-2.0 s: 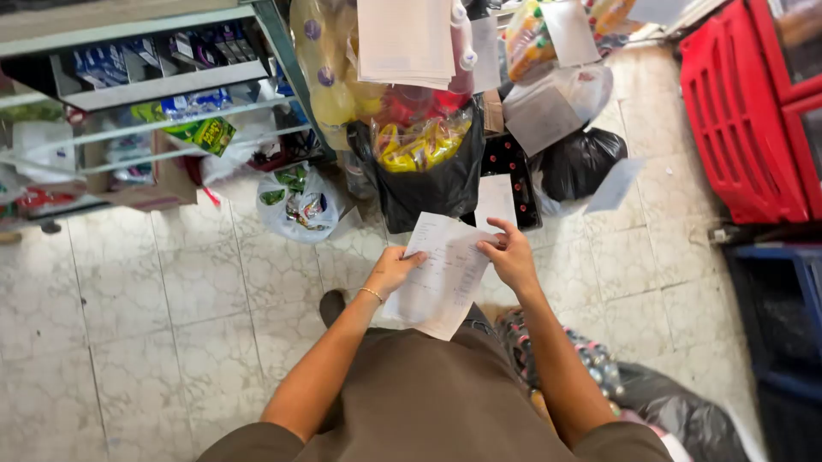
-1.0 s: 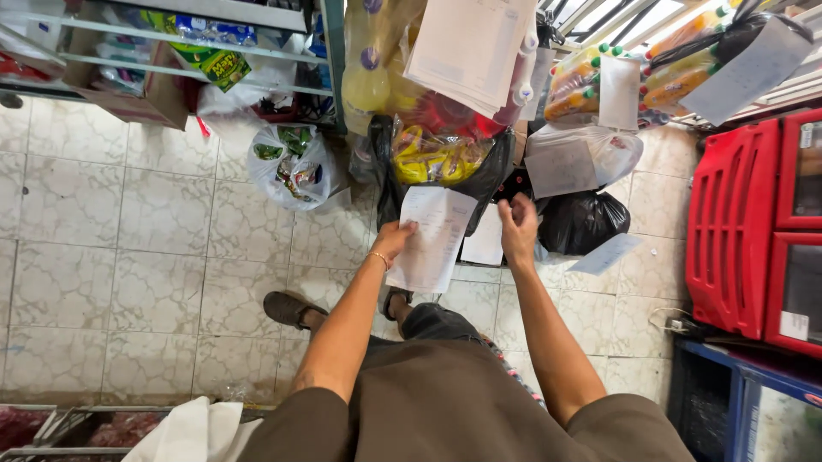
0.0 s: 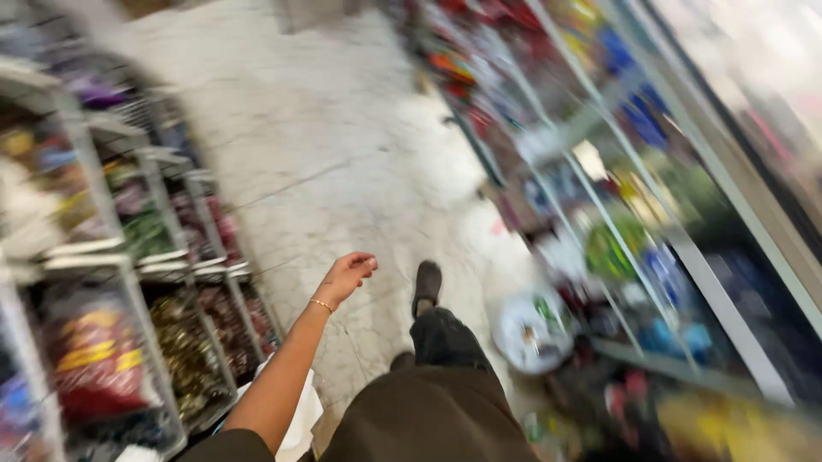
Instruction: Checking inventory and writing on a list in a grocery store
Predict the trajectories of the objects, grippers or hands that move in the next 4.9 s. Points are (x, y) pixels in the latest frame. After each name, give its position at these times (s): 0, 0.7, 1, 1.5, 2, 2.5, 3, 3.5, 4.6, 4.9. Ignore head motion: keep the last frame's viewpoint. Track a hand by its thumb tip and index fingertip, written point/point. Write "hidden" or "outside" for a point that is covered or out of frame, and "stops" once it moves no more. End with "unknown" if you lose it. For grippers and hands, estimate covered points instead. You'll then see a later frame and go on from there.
left hand: (373, 262)/(376, 262) outside outside outside outside outside outside outside outside outside
right hand: (515, 442)/(514, 443) outside outside outside outside outside outside outside outside outside

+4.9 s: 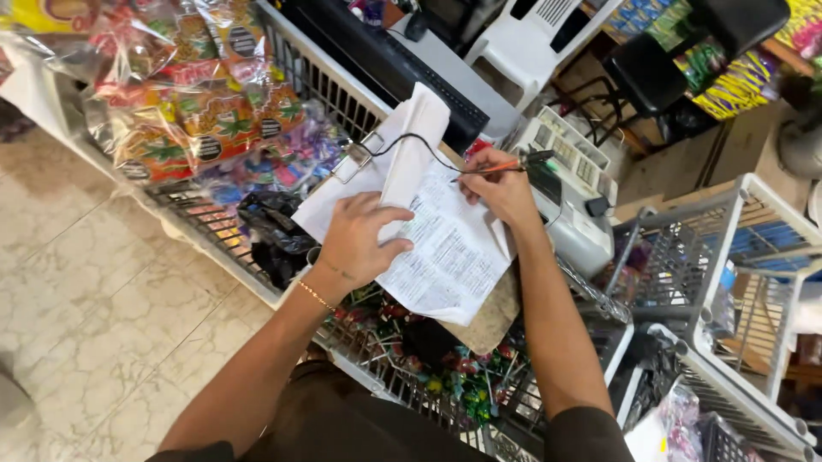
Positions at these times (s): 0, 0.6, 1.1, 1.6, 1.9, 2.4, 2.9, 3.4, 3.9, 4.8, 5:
orange pen with black cord: (498, 167) (503, 172) (504, 172) (505, 173) (506, 170) (506, 171) (510, 171) (510, 170) (486, 189) (491, 180) (489, 179)
right hand: (461, 178)/(463, 172) (464, 184)/(468, 182) (465, 187)/(467, 184) (465, 182)/(469, 182) (465, 182)/(467, 181) (465, 180)/(468, 181) (469, 181)/(470, 179) (470, 177)/(472, 181) (457, 198)/(458, 195) stops

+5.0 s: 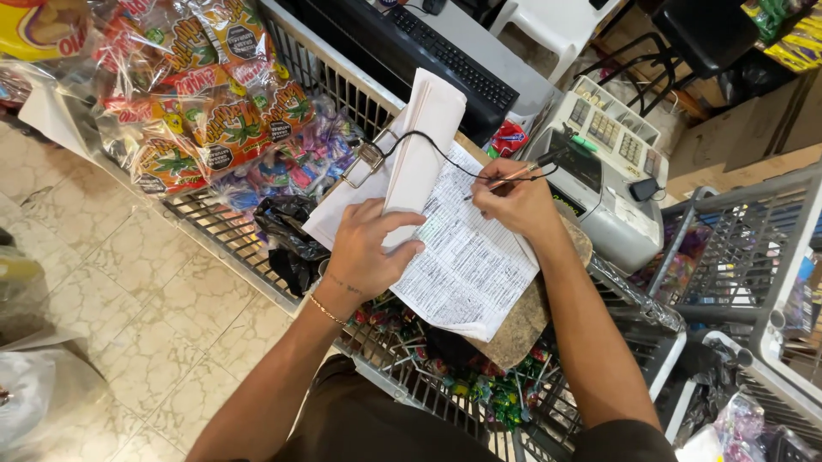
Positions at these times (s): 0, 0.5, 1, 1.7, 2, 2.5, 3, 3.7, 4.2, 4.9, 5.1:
orange pen with black cord: (510, 177) (511, 177) (516, 173) (522, 170) (563, 159) (526, 180) (512, 182) (496, 199) (537, 183) (538, 175) (534, 183)
left hand: (422, 245)/(423, 223) (420, 243)/(421, 222) (419, 243)/(421, 222) (418, 234)/(423, 222) (422, 251)/(432, 220) (361, 178)/(342, 160) (413, 240)/(416, 220) (435, 274)/(420, 258) (371, 173)/(373, 169) (360, 168)/(374, 177) (343, 142)/(364, 147)
right hand: (472, 194)/(475, 193) (476, 191)/(478, 191) (478, 188)/(480, 189) (485, 182)/(482, 185) (526, 172)/(522, 192) (506, 195)/(482, 204) (496, 188)/(474, 202) (480, 217)/(458, 207) (522, 190)/(500, 217) (474, 207)/(516, 224) (474, 208)/(513, 221)

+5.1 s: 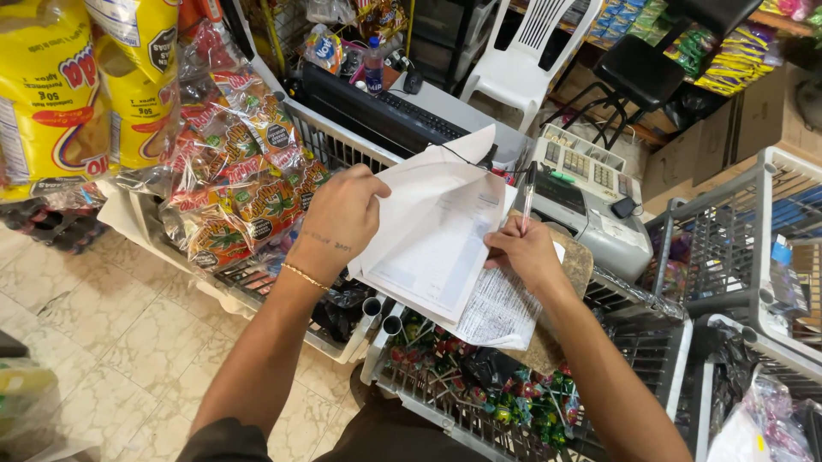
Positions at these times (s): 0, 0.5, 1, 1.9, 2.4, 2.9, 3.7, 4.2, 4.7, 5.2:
orange pen with black cord: (527, 208) (537, 196) (528, 207) (522, 207) (523, 209) (524, 197) (521, 207) (521, 210) (515, 193) (521, 208)
stack of white paper forms: (434, 237) (448, 239) (441, 237) (453, 239) (436, 241) (450, 236) (427, 228) (429, 231) (449, 234) (425, 226)
left hand: (371, 197)/(386, 199) (427, 262)/(421, 258) (404, 225)/(399, 222) (446, 284)/(420, 244) (397, 215)/(394, 210) (439, 250)/(423, 241) (368, 196)/(362, 201) (366, 194)/(379, 182) (430, 249)/(416, 244) (370, 174)/(367, 181)
right hand: (482, 237)/(516, 242) (481, 230)/(517, 236) (481, 236)/(515, 242) (474, 227)/(510, 236) (483, 235)/(513, 244) (472, 226)/(514, 230) (483, 238)/(516, 242) (484, 239)/(516, 242) (461, 225)/(502, 230) (484, 240)/(514, 241)

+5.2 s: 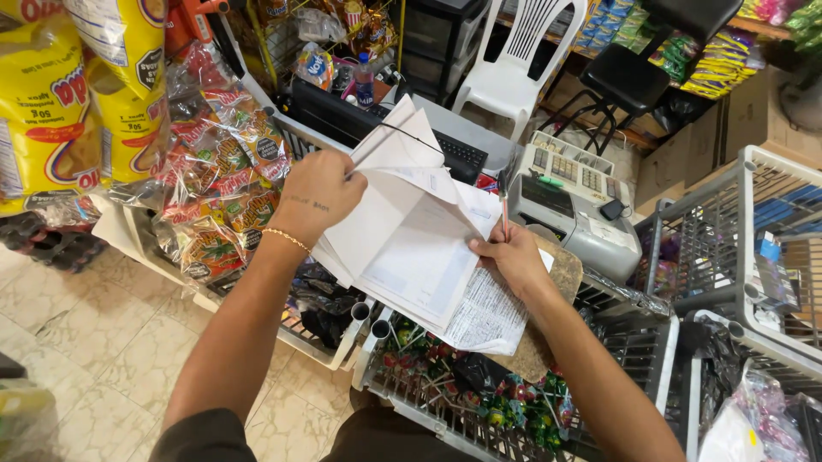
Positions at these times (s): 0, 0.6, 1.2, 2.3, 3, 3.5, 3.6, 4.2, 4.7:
orange pen with black cord: (505, 210) (506, 190) (517, 157) (522, 168) (533, 181) (515, 240) stops
stack of white paper forms: (411, 231) (416, 239) (430, 239) (427, 242) (443, 260) (433, 254) stops
left hand: (354, 181)/(352, 189) (376, 197)/(402, 196) (407, 205)/(439, 192) (395, 199)/(420, 188) (445, 210)/(452, 209) (448, 220)/(450, 193) stops
right hand: (470, 244)/(499, 244) (466, 210)/(488, 223) (482, 192)/(493, 186) (492, 203)/(511, 197) (527, 195)/(509, 220) (477, 234)/(480, 233) stops

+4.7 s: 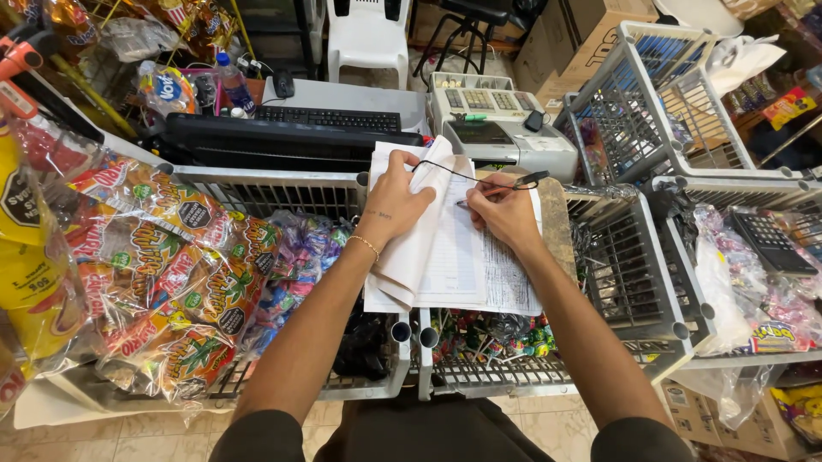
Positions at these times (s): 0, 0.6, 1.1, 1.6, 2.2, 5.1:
stack of white paper forms: (434, 234) (434, 233) (434, 233) (434, 234) (434, 233) (411, 205)
left hand: (432, 192)/(416, 165) (430, 192)/(415, 166) (430, 192)/(416, 167) (431, 194)/(417, 168) (431, 193)/(415, 168) (412, 174)/(391, 153)

